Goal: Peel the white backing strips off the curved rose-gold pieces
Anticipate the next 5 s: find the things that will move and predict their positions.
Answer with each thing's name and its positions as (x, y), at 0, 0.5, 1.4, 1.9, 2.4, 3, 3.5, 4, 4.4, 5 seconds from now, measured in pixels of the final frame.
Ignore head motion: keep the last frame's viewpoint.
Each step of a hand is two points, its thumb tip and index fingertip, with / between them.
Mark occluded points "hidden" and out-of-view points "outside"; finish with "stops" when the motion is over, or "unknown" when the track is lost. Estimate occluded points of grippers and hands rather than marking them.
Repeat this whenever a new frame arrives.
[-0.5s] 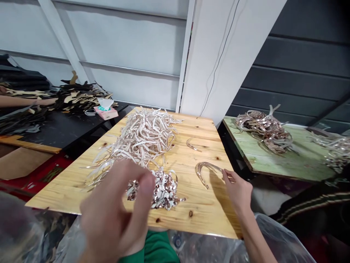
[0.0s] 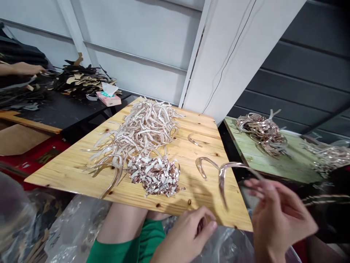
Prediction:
curved rose-gold piece: (224, 168) (147, 208) (142, 221) (146, 242) (131, 252) outside (159, 218) stops
left hand: (215, 225)/(214, 225) (177, 196)/(193, 193) (159, 202)/(172, 202) (155, 210)/(166, 188) (154, 209)/(170, 194) (166, 218)/(178, 196) (164, 217)/(154, 257) (159, 232)/(153, 248) (158, 228)/(157, 249) (153, 219)/(149, 244)
right hand: (264, 184)/(263, 182) (185, 205)/(182, 206) (158, 208)/(159, 208) (160, 207)/(157, 206) (162, 213)/(158, 213) (166, 214)/(164, 218) (165, 230)/(162, 245) (163, 231)/(158, 249) (164, 236)/(160, 255) (158, 230)/(160, 242)

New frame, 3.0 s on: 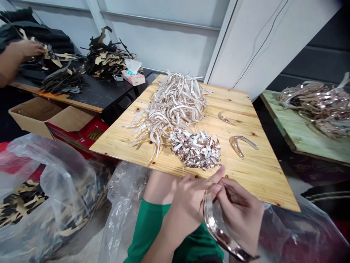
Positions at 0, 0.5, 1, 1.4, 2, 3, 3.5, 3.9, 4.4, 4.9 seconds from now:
curved rose-gold piece: (209, 218) (209, 183) (217, 185) (219, 184) (217, 183) (215, 185) (211, 190) (209, 191) (206, 196) (206, 194)
left hand: (216, 184)/(225, 167) (214, 183)/(206, 212) (218, 193)/(209, 205) (215, 190)/(213, 206) (208, 183)/(204, 202) (225, 186)/(210, 200) (209, 175)/(204, 201) (205, 170)/(198, 199) (200, 173)/(192, 197) (201, 172)/(191, 192)
right hand: (213, 181)/(210, 185) (217, 193)/(216, 204) (216, 193)/(216, 207) (219, 197)/(220, 211) (214, 192)/(216, 202) (223, 191)/(224, 210) (222, 200)/(224, 221) (228, 214)/(229, 231) (240, 242)/(235, 252) (240, 257)/outside

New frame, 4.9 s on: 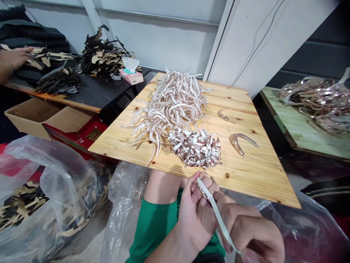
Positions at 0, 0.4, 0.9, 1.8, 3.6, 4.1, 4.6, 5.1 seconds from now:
curved rose-gold piece: (207, 194) (206, 194) (199, 194) (200, 183) (202, 200) (201, 198) (200, 196) (200, 195)
left hand: (201, 171)/(192, 191) (198, 175)/(190, 192) (188, 170)/(183, 185) (209, 180)/(205, 198) (199, 172)/(196, 201) (197, 171)/(194, 198) (196, 169)/(192, 196) (197, 168)/(192, 195)
right hand: (243, 259)/outside outside (277, 236)/(239, 222) (211, 195)/(215, 217) unknown

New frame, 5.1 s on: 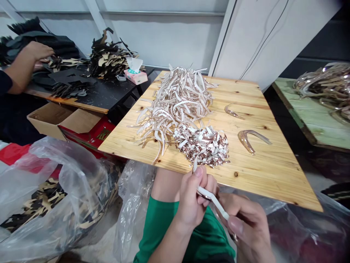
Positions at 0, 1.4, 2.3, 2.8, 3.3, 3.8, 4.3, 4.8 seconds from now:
curved rose-gold piece: (206, 194) (212, 193) (201, 204) (191, 192) (187, 201) (181, 194) (170, 220) (162, 211)
long white backing strip with rose-gold edge: hidden hidden (250, 213) (262, 228) (268, 236) (253, 195) (249, 204) (236, 211)
left hand: (203, 166)/(199, 194) (201, 165)/(202, 193) (233, 199)/(213, 206) (212, 191)/(212, 220) (214, 198)/(210, 218) (189, 195)/(206, 203) (222, 230)/(220, 207) (200, 219)/(192, 207)
right hand: (227, 216)/(231, 234) (252, 211)/(251, 231) (224, 195)/(221, 209) (259, 219)/(251, 244) unknown

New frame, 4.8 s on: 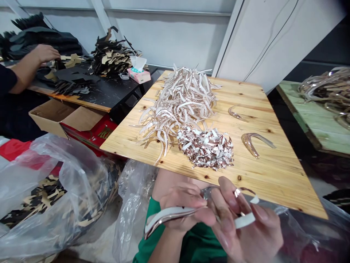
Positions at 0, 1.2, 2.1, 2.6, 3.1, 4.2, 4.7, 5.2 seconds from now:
curved rose-gold piece: (231, 113) (231, 113) (231, 113) (242, 103) (206, 166) (168, 182) (169, 182) (167, 191)
right hand: (259, 202)/(244, 213) (193, 159)/(198, 133) (272, 133)/(271, 133) (239, 108)/(241, 113) unknown

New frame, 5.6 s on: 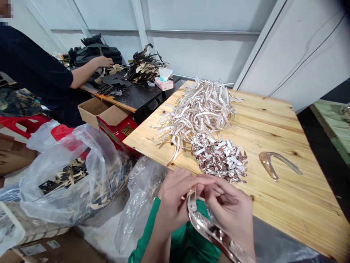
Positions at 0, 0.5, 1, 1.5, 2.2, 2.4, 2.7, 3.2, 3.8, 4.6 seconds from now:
curved rose-gold piece: (194, 213) (190, 211) (192, 184) (197, 183) (191, 181) (192, 181) (195, 182) (198, 194) (201, 201) (199, 204)
left hand: (200, 187)/(213, 184) (191, 187)/(205, 186) (194, 187)/(185, 198) (199, 204)/(194, 210) (180, 177)/(186, 197) (183, 183)/(188, 199) (193, 190)/(190, 200) (182, 181)/(190, 205) (190, 173)/(186, 203) (192, 181)/(182, 194)
right hand: (201, 187)/(198, 182) (191, 184)/(186, 181) (190, 201)/(195, 218) (193, 200)/(198, 216) (218, 201)/(203, 212) (199, 188)/(197, 200) (197, 195)/(195, 213) (213, 209)/(214, 226) (238, 241)/(233, 248) outside

